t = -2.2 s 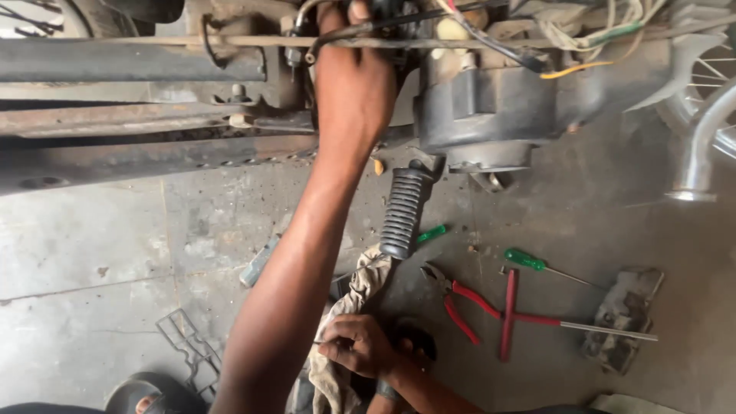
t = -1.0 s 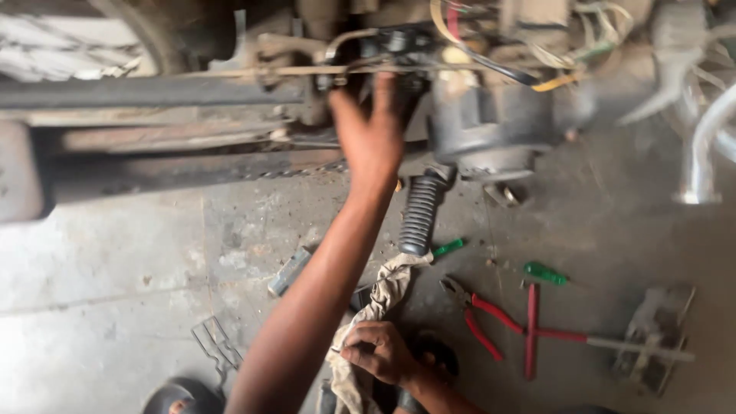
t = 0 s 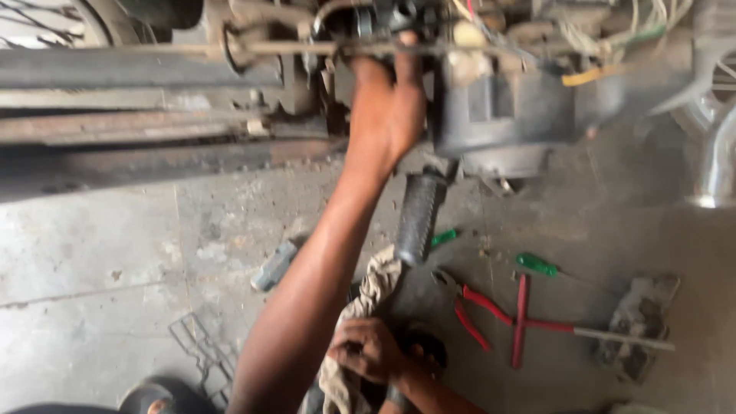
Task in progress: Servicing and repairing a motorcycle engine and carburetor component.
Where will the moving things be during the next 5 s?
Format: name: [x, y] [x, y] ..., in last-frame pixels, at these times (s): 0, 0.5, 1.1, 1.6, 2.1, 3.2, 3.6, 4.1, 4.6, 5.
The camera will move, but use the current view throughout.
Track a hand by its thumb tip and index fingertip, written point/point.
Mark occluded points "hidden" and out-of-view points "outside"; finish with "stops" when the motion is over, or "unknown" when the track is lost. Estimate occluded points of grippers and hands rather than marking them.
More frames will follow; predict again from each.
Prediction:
metal carburetor: [391, 25] [395, 54] [378, 47] [402, 49] [409, 34] [402, 37] [412, 27] [393, 31] [391, 23] [402, 18]
left hand: [409, 35]/[362, 44] [349, 34]/[388, 38] [369, 40]/[390, 59] [388, 62]/[384, 38] [385, 33]/[412, 45] [332, 36]/[373, 19] [382, 25]/[398, 48] [386, 32]/[378, 54] [426, 34]/[407, 64] [424, 22]/[415, 83]
right hand: [331, 357]/[335, 355] [334, 351]/[331, 349] [336, 350]/[327, 348] [334, 347]/[336, 351] [333, 341]/[336, 347] [339, 332]/[339, 337] [340, 341]/[340, 345] [338, 342]/[337, 345] [340, 345]/[341, 347] [343, 339]/[342, 343]

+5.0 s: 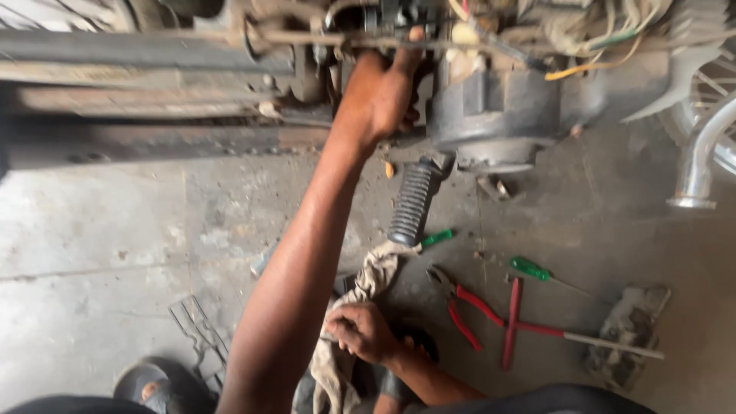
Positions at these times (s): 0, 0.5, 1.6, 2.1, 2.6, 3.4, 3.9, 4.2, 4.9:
metal carburetor: [398, 21] [408, 26] [409, 26] [402, 36] [422, 47] hidden hidden hidden [395, 32]
small throttle slide with needle: hidden hidden hidden hidden hidden [430, 273] [520, 319] [509, 329] hidden
left hand: [416, 24]/[409, 81] [429, 38]/[405, 99] [368, 19]/[417, 46] [355, 34]/[387, 24] [367, 48]/[391, 39] [379, 81]/[363, 67] [390, 159]/[380, 154] [348, 286]/[358, 261] [399, 374]/[391, 352]
right hand: [330, 324]/[329, 329] [333, 329]/[329, 316] [320, 315]/[320, 327] [317, 317]/[321, 326] [309, 325]/[314, 320] [437, 272]/[440, 262] [512, 305]/[517, 304] [507, 319]/[521, 321] [523, 351]/[537, 346]

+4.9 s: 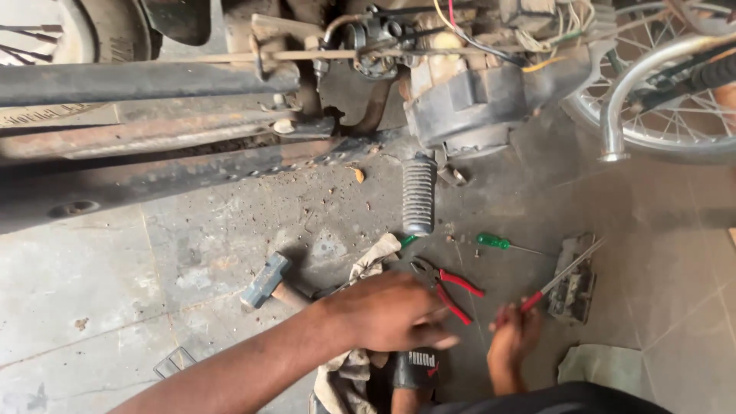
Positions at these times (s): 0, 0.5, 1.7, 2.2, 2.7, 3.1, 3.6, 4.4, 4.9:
metal carburetor: [377, 48] [377, 48] [377, 48] [377, 48] [365, 38] [370, 16] [370, 18] [363, 14] [357, 17]
red T-handle socket wrench: [542, 293] [454, 258] [437, 223] [429, 213] [440, 207] [438, 204] [438, 205] [435, 200] [427, 195]
left hand: [446, 343]/[428, 329] [418, 156]/[439, 137] [411, 102]/[398, 74] [420, 97]/[400, 85] [405, 75]/[380, 29] [397, 62]/[392, 62] [400, 67]/[393, 86] [392, 65]/[390, 24] [384, 67]/[389, 42]
right hand: [512, 307]/[521, 299] [464, 313]/[463, 259] [434, 293]/[450, 242] [464, 286]/[436, 273] [474, 287]/[435, 280] [459, 297]/[475, 282] [467, 283]/[444, 278] [448, 291]/[467, 270] [450, 279]/[430, 289]

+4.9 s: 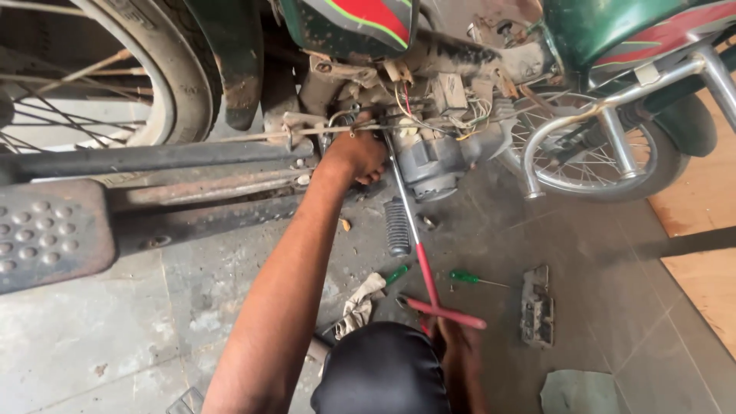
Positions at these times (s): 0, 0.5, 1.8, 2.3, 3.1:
left hand: [379, 149]/[382, 133] [378, 146]/[381, 126] [381, 147]/[385, 141] [381, 147]/[384, 136] [386, 154]/[367, 110]
right hand: [446, 315]/[429, 327] [452, 309]/[438, 322] [452, 317]/[438, 317] [449, 293]/[439, 289] [446, 281]/[421, 274]

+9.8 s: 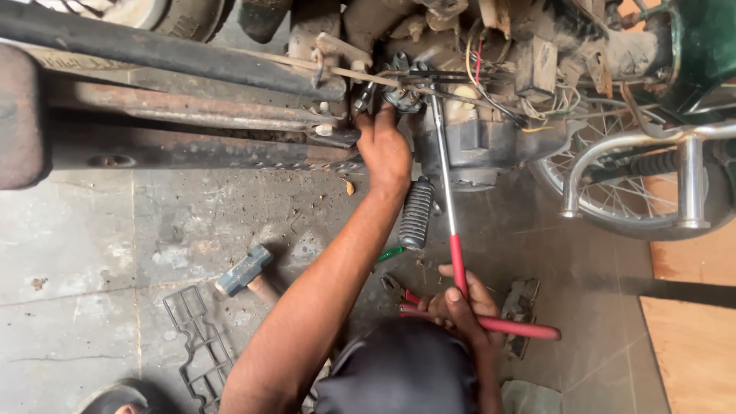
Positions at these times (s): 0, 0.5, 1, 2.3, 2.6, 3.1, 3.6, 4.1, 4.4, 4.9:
metal carburetor: [405, 85] [390, 85] [395, 83] [375, 85] [361, 96] [365, 101] [485, 233] [295, 368] [284, 352] [259, 335]
red T-handle socket wrench: [454, 236] [458, 222] [425, 231] [439, 227] [467, 235] [522, 326] [458, 349] [441, 308] stops
left hand: [383, 105]/[383, 98] [388, 110]/[371, 85] [393, 108]/[389, 105] [385, 87]/[387, 84] [358, 84]/[372, 92] [371, 101]/[379, 100] [482, 220]/[492, 214] [328, 342]/[310, 335] [287, 325]/[299, 326] [262, 313]/[278, 321]
right hand: [452, 289]/[442, 267] [442, 290]/[476, 240] [438, 262]/[423, 261] [424, 255]/[446, 254] [443, 259]/[472, 268] [492, 340]/[505, 352] [447, 349]/[455, 352] [390, 240]/[389, 239] [330, 158]/[333, 157] [332, 236]/[333, 237]

